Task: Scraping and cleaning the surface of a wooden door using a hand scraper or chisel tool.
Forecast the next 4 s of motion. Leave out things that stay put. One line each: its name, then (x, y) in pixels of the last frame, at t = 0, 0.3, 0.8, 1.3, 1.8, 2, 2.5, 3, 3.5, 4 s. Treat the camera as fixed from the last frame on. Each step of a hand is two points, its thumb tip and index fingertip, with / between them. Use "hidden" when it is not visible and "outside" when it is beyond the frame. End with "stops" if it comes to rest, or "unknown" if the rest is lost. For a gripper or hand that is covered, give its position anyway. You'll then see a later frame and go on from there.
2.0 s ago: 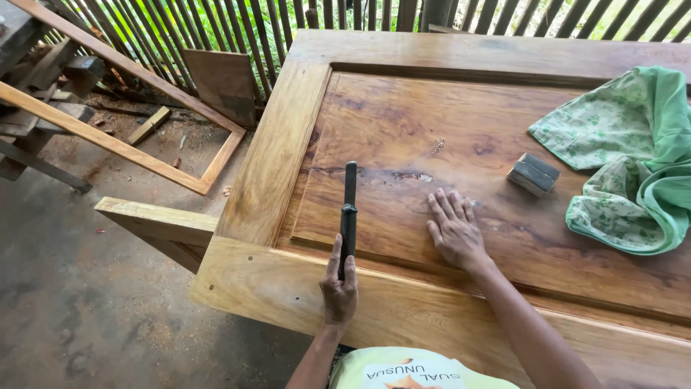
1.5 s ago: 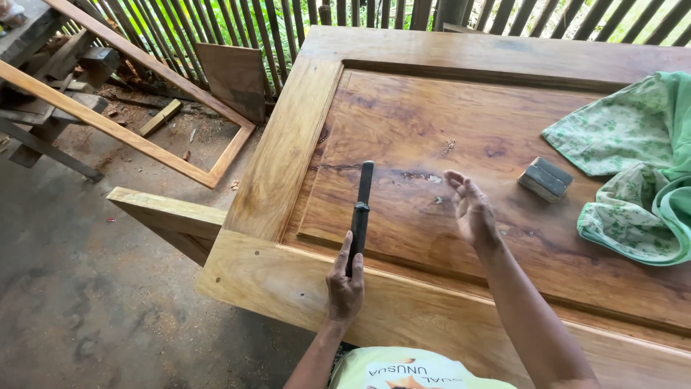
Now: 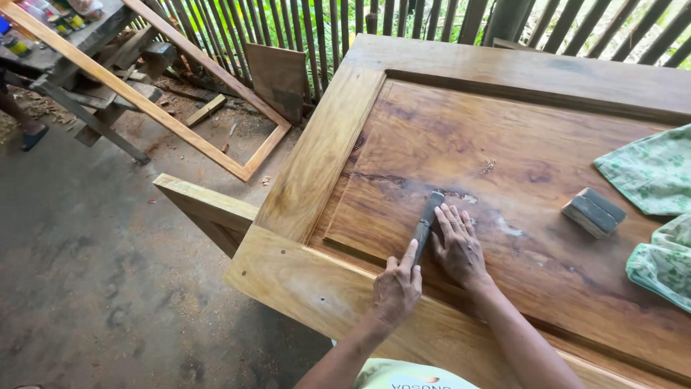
left hand: (415, 269)/(412, 240) (415, 267)/(409, 239) (403, 257)/(404, 240) (408, 261)/(422, 268) (411, 265)/(404, 238) (415, 261)/(411, 235) (421, 254)/(416, 230) (408, 244)/(418, 237) (409, 259)/(403, 238) (421, 258)/(413, 235)
right hand: (432, 233)/(440, 207) (426, 239)/(436, 205) (484, 215)/(483, 193) (478, 211)/(466, 214) (432, 230)/(433, 207) (430, 232)/(433, 204) (433, 225)/(436, 199) (431, 229)/(443, 198) (433, 229)/(428, 201) (434, 229)/(430, 201)

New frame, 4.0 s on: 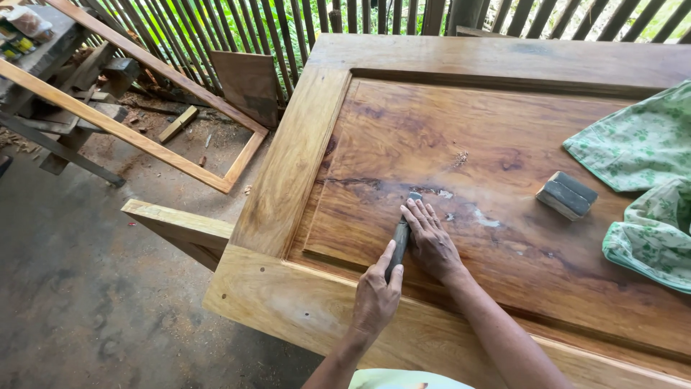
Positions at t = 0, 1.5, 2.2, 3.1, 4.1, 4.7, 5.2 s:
dark-handled metal chisel: (401, 236) (403, 236) (406, 234) (402, 247) (440, 242) (373, 224) (347, 220)
left hand: (398, 268)/(389, 243) (398, 268)/(392, 246) (397, 267)/(393, 244) (396, 283)/(396, 255) (309, 296)/(316, 263) (206, 290)/(217, 269) (140, 261)/(150, 246)
right hand: (412, 233)/(405, 205) (411, 231)/(406, 205) (414, 234)/(413, 203) (417, 231)/(408, 208) (405, 207)/(411, 200) (335, 197)/(340, 193) (334, 198)/(334, 200)

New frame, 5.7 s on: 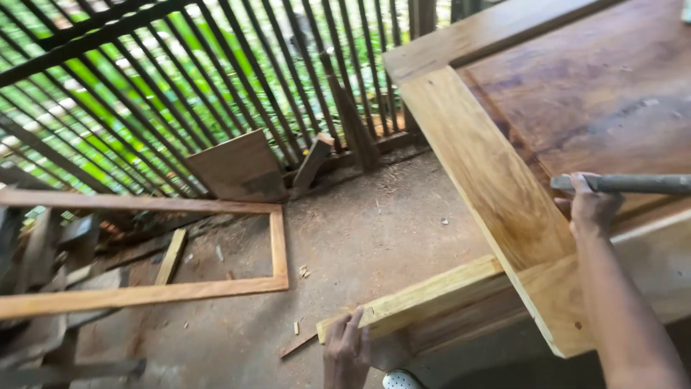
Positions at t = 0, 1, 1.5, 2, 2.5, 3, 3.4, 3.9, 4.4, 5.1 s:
dark-handled metal chisel: (628, 184) (672, 244) outside (681, 267) (685, 290) (665, 296) (672, 295) (690, 230) outside outside
left hand: (364, 329)/(360, 310) (317, 292)/(326, 283) (339, 283)/(348, 278) (396, 273)/(409, 272) (438, 209)/(452, 210) (423, 132)/(435, 133) (473, 116)/(489, 114) (566, 124)/(585, 124) outside outside
right hand: (576, 173)/(578, 174) (607, 203)/(600, 210) (627, 213)/(621, 220) (616, 221)/(614, 228) (621, 235)/(615, 241) (616, 241)/(615, 247) (624, 241)/(627, 244) (637, 191)/(637, 192) (676, 143)/(683, 144) outside

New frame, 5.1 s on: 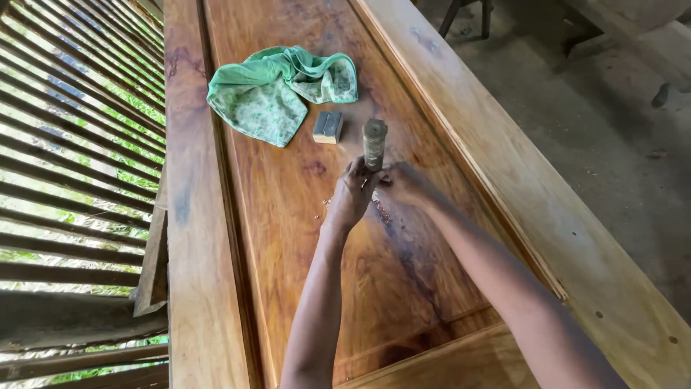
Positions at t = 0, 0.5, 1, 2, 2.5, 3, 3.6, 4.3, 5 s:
dark-handled metal chisel: (374, 151) (381, 148) (376, 151) (384, 185) (384, 185) (371, 157) (368, 157) (371, 162) (366, 154)
left hand: (386, 173)/(374, 161) (379, 178)/(372, 162) (375, 182)/(372, 162) (371, 194)/(370, 182) (372, 199)/(370, 190) (373, 187)/(369, 183) (366, 179)/(367, 176) (367, 186)/(362, 187) (367, 180)/(361, 185)
right hand: (373, 186)/(381, 185) (374, 183)/(378, 182) (372, 182)/(369, 177) (377, 190)/(379, 177) (374, 188)/(381, 195) (367, 186)/(378, 172) (370, 181)/(381, 183) (369, 180)/(367, 173) (366, 179)/(377, 163)

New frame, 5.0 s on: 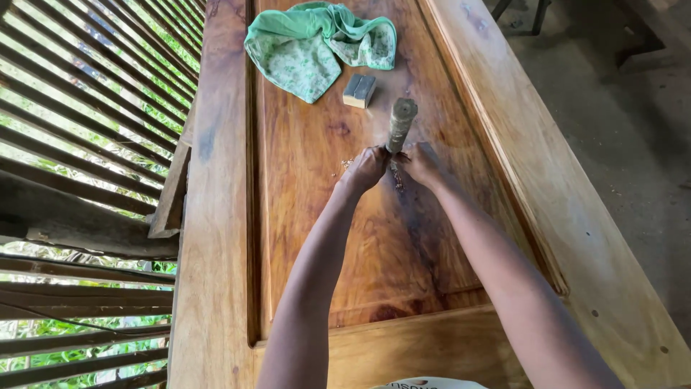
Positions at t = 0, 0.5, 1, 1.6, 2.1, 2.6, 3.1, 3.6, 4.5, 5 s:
dark-handled metal chisel: (399, 129) (408, 144) (412, 146) (403, 128) (406, 144) (407, 125) (404, 137) (408, 155) (409, 142) (416, 159)
left hand: (396, 155)/(389, 159) (397, 168)/(388, 167) (398, 175)/(393, 174) (396, 155)/(390, 158) (398, 168)/(391, 170) (405, 155)/(397, 156) (396, 159)/(393, 159) (396, 172)/(397, 166) (396, 161)/(398, 156) (404, 172)/(401, 170)
right hand: (394, 155)/(408, 140) (395, 158)/(399, 162) (396, 170)/(403, 173) (383, 148)/(396, 150) (402, 156)/(401, 164) (395, 155)/(411, 153) (393, 160)/(406, 159) (396, 166)/(399, 167) (392, 157)/(400, 157) (401, 171)/(404, 167)

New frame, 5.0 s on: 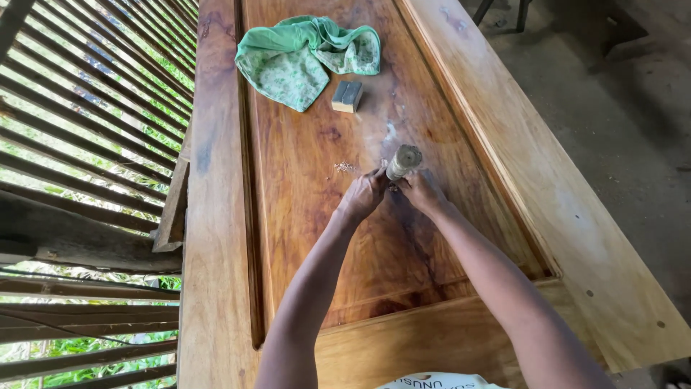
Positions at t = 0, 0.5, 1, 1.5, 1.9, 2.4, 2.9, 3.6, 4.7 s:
dark-handled metal chisel: (402, 164) (394, 148) (395, 154) (285, 215) (249, 240) (251, 241) (296, 195) (390, 131) (388, 138)
left hand: (390, 177)/(388, 176) (383, 170)/(384, 170) (383, 174)/(385, 165) (322, 204)/(328, 198) (294, 219)/(305, 219) (293, 218)/(306, 215) (331, 197)/(341, 199) (390, 153)/(383, 155) (404, 154)/(387, 153)
right hand: (389, 177)/(391, 173) (387, 170)/(397, 164) (387, 168)/(391, 160) (398, 197)/(428, 166) (375, 194)/(405, 169) (334, 185)/(363, 161) (374, 176)/(379, 158) (374, 160)/(386, 158) (382, 162)/(392, 160)

